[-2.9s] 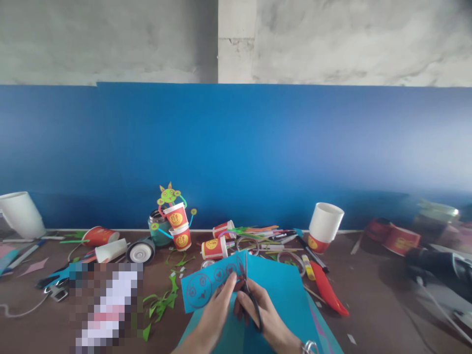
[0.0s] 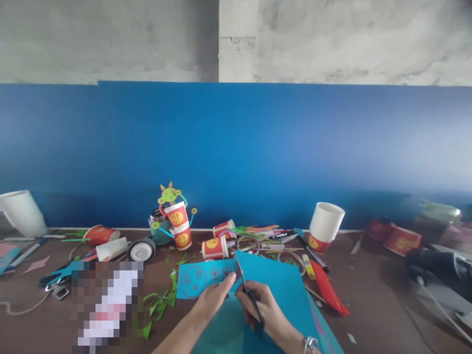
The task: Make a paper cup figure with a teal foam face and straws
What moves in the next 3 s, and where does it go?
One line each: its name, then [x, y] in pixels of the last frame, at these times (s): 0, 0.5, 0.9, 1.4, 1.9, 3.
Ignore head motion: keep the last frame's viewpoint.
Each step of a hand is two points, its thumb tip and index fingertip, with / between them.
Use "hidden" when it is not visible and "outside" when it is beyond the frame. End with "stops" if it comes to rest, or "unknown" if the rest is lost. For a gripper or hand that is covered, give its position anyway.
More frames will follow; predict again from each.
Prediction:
black-handled scissors: [246, 290] [246, 290] [246, 290] [254, 284] [260, 278] [244, 293]
teal foam strip with red drawings: [207, 278] [207, 274] [206, 270] [223, 267] [249, 250] [241, 248]
left hand: [234, 272]/[237, 288] [233, 273]/[235, 286] [232, 272]/[229, 290] [247, 296]/[253, 298] [244, 280]/[245, 281] [234, 274]/[233, 276]
right hand: [233, 292]/[237, 300] [233, 295]/[238, 303] [232, 297]/[238, 304] [243, 285]/[246, 291] [249, 274]/[251, 284] [233, 302]/[234, 305]

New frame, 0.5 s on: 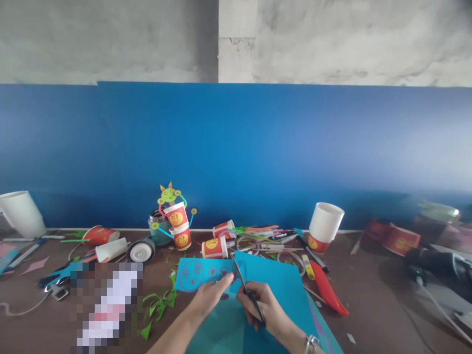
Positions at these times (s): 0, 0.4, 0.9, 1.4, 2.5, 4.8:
black-handled scissors: [246, 290] [246, 290] [254, 284] [260, 278] [244, 294] [244, 294]
teal foam strip with red drawings: [206, 274] [206, 270] [223, 268] [249, 250] [241, 248] hidden
left hand: [233, 273]/[235, 286] [232, 272]/[229, 290] [247, 296]/[253, 298] [243, 280]/[245, 282] [234, 274]/[233, 276] unknown
right hand: [233, 295]/[238, 303] [232, 297]/[237, 304] [243, 285]/[246, 291] [249, 274]/[251, 284] [233, 303]/[234, 305] [233, 300]/[238, 307]

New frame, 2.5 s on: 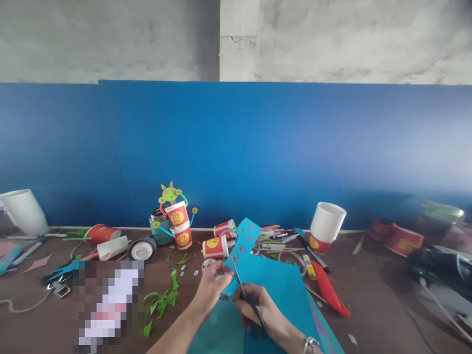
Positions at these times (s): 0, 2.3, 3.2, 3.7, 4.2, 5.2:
teal foam strip with red drawings: [242, 248] hidden [252, 254] [256, 257] [258, 260] [256, 278]

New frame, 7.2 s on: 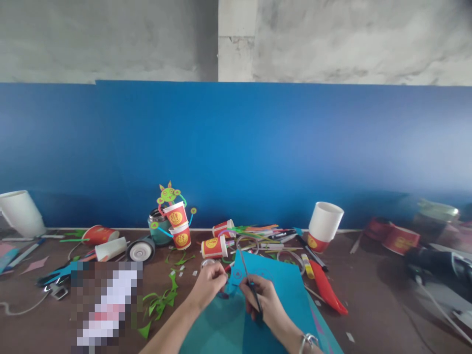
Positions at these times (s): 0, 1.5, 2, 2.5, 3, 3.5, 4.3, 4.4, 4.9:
black-handled scissors: [249, 283] [263, 280] [259, 278] [244, 292] [248, 287] [251, 283] [254, 279] stops
teal foam strip with red drawings: [242, 275] [251, 262] [225, 256] [212, 261] [217, 264] [223, 267] [229, 268] stops
small teal foam cutout: [223, 286] hidden hidden [223, 297] [223, 297] hidden hidden hidden hidden
left hand: [227, 277]/[224, 283] [244, 290]/[244, 287] [232, 267]/[229, 275] [228, 265]/[229, 269] [218, 261]/[219, 267] [227, 266]/[230, 270] [236, 272]/[240, 269] [238, 275]/[241, 270] [239, 277]/[242, 269]
right hand: [235, 289]/[240, 293] [250, 275]/[249, 269] [246, 277]/[245, 274] [231, 299]/[234, 295] [236, 288]/[237, 290] [239, 283]/[239, 286] [244, 278]/[243, 287] stops

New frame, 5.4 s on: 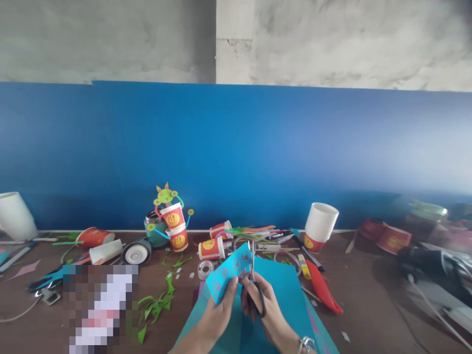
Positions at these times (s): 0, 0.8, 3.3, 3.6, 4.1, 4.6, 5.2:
black-handled scissors: [252, 279] [252, 279] [243, 291] stops
teal foam strip with red drawings: [229, 270] [229, 271] [209, 272] [209, 274] [207, 270] [208, 261] [209, 258]
left hand: [239, 279]/[244, 270] [238, 278]/[242, 272] [230, 271]/[234, 282] [233, 276]/[237, 293] [234, 275]/[230, 297] [232, 269]/[221, 290] [232, 271]/[230, 284]
right hand: [244, 277]/[242, 288] [243, 276]/[242, 287] [230, 293]/[234, 301] [229, 295]/[231, 300] stops

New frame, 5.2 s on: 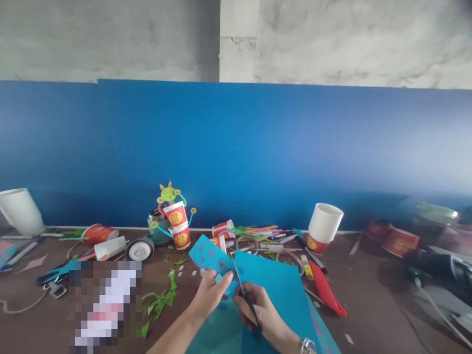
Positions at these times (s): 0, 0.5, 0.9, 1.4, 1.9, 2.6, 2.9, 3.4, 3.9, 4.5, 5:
teal foam strip with red drawings: [212, 257] [217, 253] [221, 252] [222, 249] [231, 248] [233, 249] [236, 249] [245, 248] [249, 252] [255, 261] [256, 268]
left hand: [234, 270]/[232, 282] [235, 272]/[235, 275] [235, 274]/[241, 264] [234, 273]/[239, 264] [233, 270]/[233, 279] [237, 275]/[243, 269] [236, 274]/[244, 271] [233, 271]/[233, 279] [233, 273]/[231, 280] [232, 270]/[228, 279] [231, 268]/[227, 278]
right hand: [229, 296]/[235, 301] [231, 292]/[235, 299] [230, 295]/[235, 299] [230, 295]/[236, 300] [230, 295]/[235, 298] [230, 296]/[235, 299] [230, 295]/[234, 294] [231, 294]/[234, 283] [231, 293]/[235, 283] [230, 296]/[235, 286] [231, 296]/[234, 295]

